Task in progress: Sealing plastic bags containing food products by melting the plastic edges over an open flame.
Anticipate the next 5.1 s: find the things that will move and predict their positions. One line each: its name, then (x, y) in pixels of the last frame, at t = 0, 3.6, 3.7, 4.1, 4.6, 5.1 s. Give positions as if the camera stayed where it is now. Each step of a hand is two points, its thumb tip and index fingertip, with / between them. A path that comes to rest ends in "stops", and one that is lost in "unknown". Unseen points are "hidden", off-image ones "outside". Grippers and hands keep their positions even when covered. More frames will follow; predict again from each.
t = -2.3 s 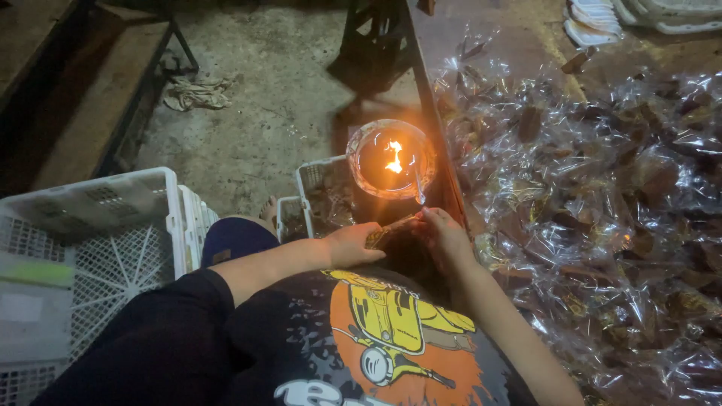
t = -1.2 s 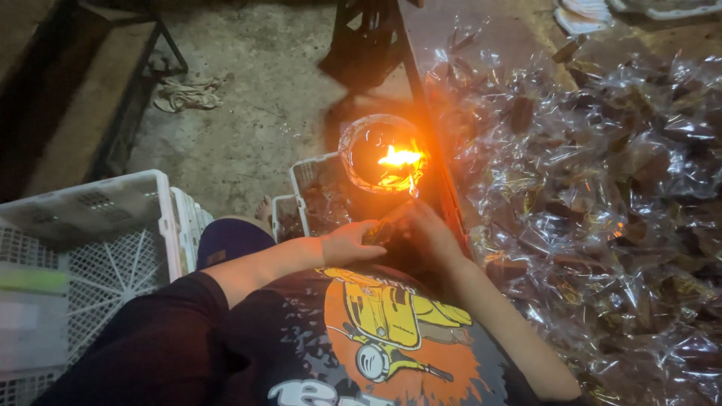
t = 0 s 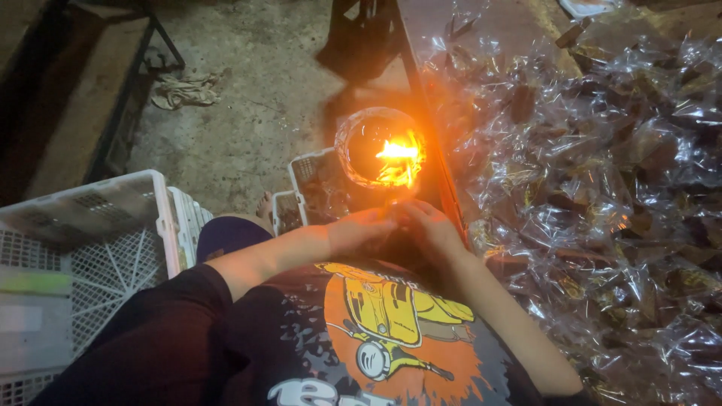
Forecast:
clear plastic bag of brown food: hidden hidden hidden (532, 194) (540, 191) (585, 190)
left hand: (397, 197)/(410, 205) (183, 284)/(162, 256) (185, 284)/(164, 255) (188, 284)/(167, 253) stops

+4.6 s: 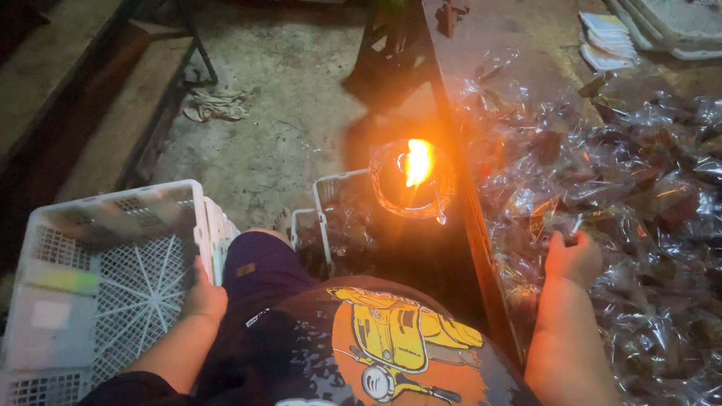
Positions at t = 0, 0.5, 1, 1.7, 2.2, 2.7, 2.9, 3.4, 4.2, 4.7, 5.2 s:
clear plastic bag of brown food: (567, 229) (616, 232) (464, 225) (422, 254) (425, 245) (414, 252) (413, 259) (407, 253) (411, 249) (416, 252) (413, 212)
left hand: (212, 291)/(196, 258) (217, 291)/(199, 259) (228, 266)/(197, 239) (407, 227)/(423, 233) (417, 250)/(406, 220) (417, 248)/(417, 238) (412, 247)/(413, 243) (410, 244)/(408, 237) (398, 235)/(394, 226) (425, 271)/(418, 253) (412, 213)/(410, 228)
right hand: (563, 233)/(572, 236) (624, 229)/(642, 236) (471, 211)/(469, 221) (414, 280)/(413, 232) (409, 274)/(444, 211) (417, 250)/(427, 239) (414, 247)/(421, 243) (425, 240)/(423, 238) (425, 244)/(431, 251) (428, 238)/(426, 230) (466, 216)/(461, 211)

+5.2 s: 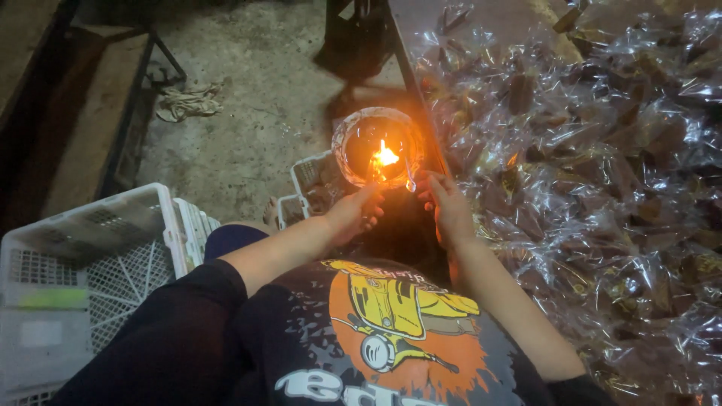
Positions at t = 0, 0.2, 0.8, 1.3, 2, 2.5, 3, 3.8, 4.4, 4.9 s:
clear plastic bag of brown food: (378, 180) (380, 189) (387, 227) hidden hidden hidden hidden hidden hidden hidden
left hand: (375, 182)/(380, 198) (388, 199)/(386, 216) (382, 229)/(377, 199) (373, 219)/(365, 206) (366, 197)/(369, 187) (381, 222)/(379, 192) (379, 220)/(374, 191) (370, 208)/(366, 208) (361, 198)/(357, 194) (394, 244)/(392, 225)
right hand: (431, 177)/(428, 173) (421, 182)/(415, 181) (385, 216)/(394, 222) (476, 183)/(502, 162) (370, 228)/(375, 197) (402, 201)/(406, 199) (398, 200)/(401, 201) (390, 206)/(388, 190) (393, 209)/(401, 212) (385, 203)/(385, 206)

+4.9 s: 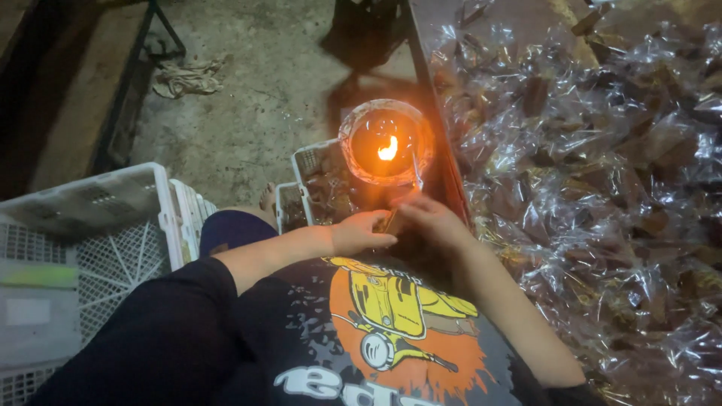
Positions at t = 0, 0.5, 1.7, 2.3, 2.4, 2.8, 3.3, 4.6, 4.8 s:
clear plastic bag of brown food: (390, 219) (378, 182) hidden hidden hidden hidden hidden hidden hidden
clear plastic bag of brown food: hidden hidden (493, 181) (507, 174) (509, 170) (448, 194) (385, 220) stops
left hand: (396, 242)/(395, 223) (378, 185)/(384, 200) (374, 216)/(367, 201) (371, 215)/(369, 204) (370, 215)/(368, 204) (375, 204)/(370, 186) (386, 229)/(384, 197) (370, 207)/(367, 210) (372, 206)/(367, 212)
right hand: (393, 202)/(392, 204) (438, 177)/(431, 176) (479, 199)/(500, 181) (496, 186)/(505, 188) (504, 177)/(506, 181) (442, 174)/(455, 169) (393, 212)/(401, 210) (395, 205)/(427, 162) (398, 203)/(400, 192)

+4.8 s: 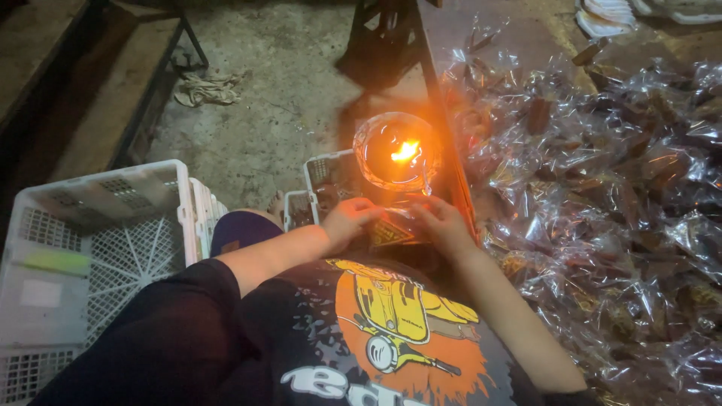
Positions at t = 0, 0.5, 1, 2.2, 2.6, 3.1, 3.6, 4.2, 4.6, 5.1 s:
clear plastic bag of brown food: (395, 224) (394, 223) (398, 199) (388, 230) hidden hidden hidden hidden hidden hidden
clear plastic bag of brown food: hidden hidden hidden hidden (508, 189) (405, 212) (397, 211) (396, 211) (392, 220) (403, 217)
left hand: (385, 209)/(379, 215) (400, 245)/(396, 221) (393, 214)/(392, 223) (390, 221)/(378, 200) (383, 224)/(378, 212) (376, 189)/(396, 207) (394, 213)/(387, 195) (385, 203)/(387, 192) (387, 209)/(390, 199) (385, 211)/(382, 209)
right hand: (410, 208)/(411, 198) (425, 202)/(420, 211) (463, 186)/(458, 182) (445, 195)/(445, 195) (495, 202)/(497, 198) (450, 201)/(443, 200) (409, 222)/(413, 222) (422, 205)/(425, 205) (410, 221)/(413, 216) (431, 201)/(451, 174)

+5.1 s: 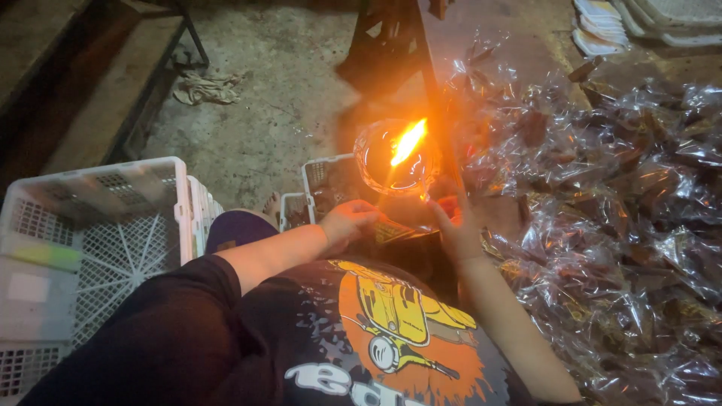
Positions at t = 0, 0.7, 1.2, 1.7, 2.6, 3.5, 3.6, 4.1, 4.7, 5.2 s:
clear plastic bag of brown food: (400, 222) (396, 231) (402, 218) (387, 191) (381, 236) hidden hidden hidden hidden hidden
clear plastic bag of brown food: hidden hidden hidden hidden hidden hidden hidden (494, 200) (395, 221) (395, 218)
left hand: (382, 215)/(379, 213) (394, 248)/(394, 220) (395, 239)/(391, 231) (386, 195)/(394, 210) (384, 224)/(368, 211) (376, 229)/(372, 223) (377, 229)/(372, 223) (377, 228)/(375, 222) (389, 229)/(385, 198) (388, 224)/(386, 201)
right hand: (428, 207)/(449, 181) (410, 215)/(415, 223) (449, 197)/(441, 191) (436, 198)/(432, 196) (416, 214)/(417, 220) (485, 203)/(502, 194) (472, 210)/(481, 199) (485, 202)/(496, 198) (394, 216)/(389, 227) (399, 219)/(409, 209)

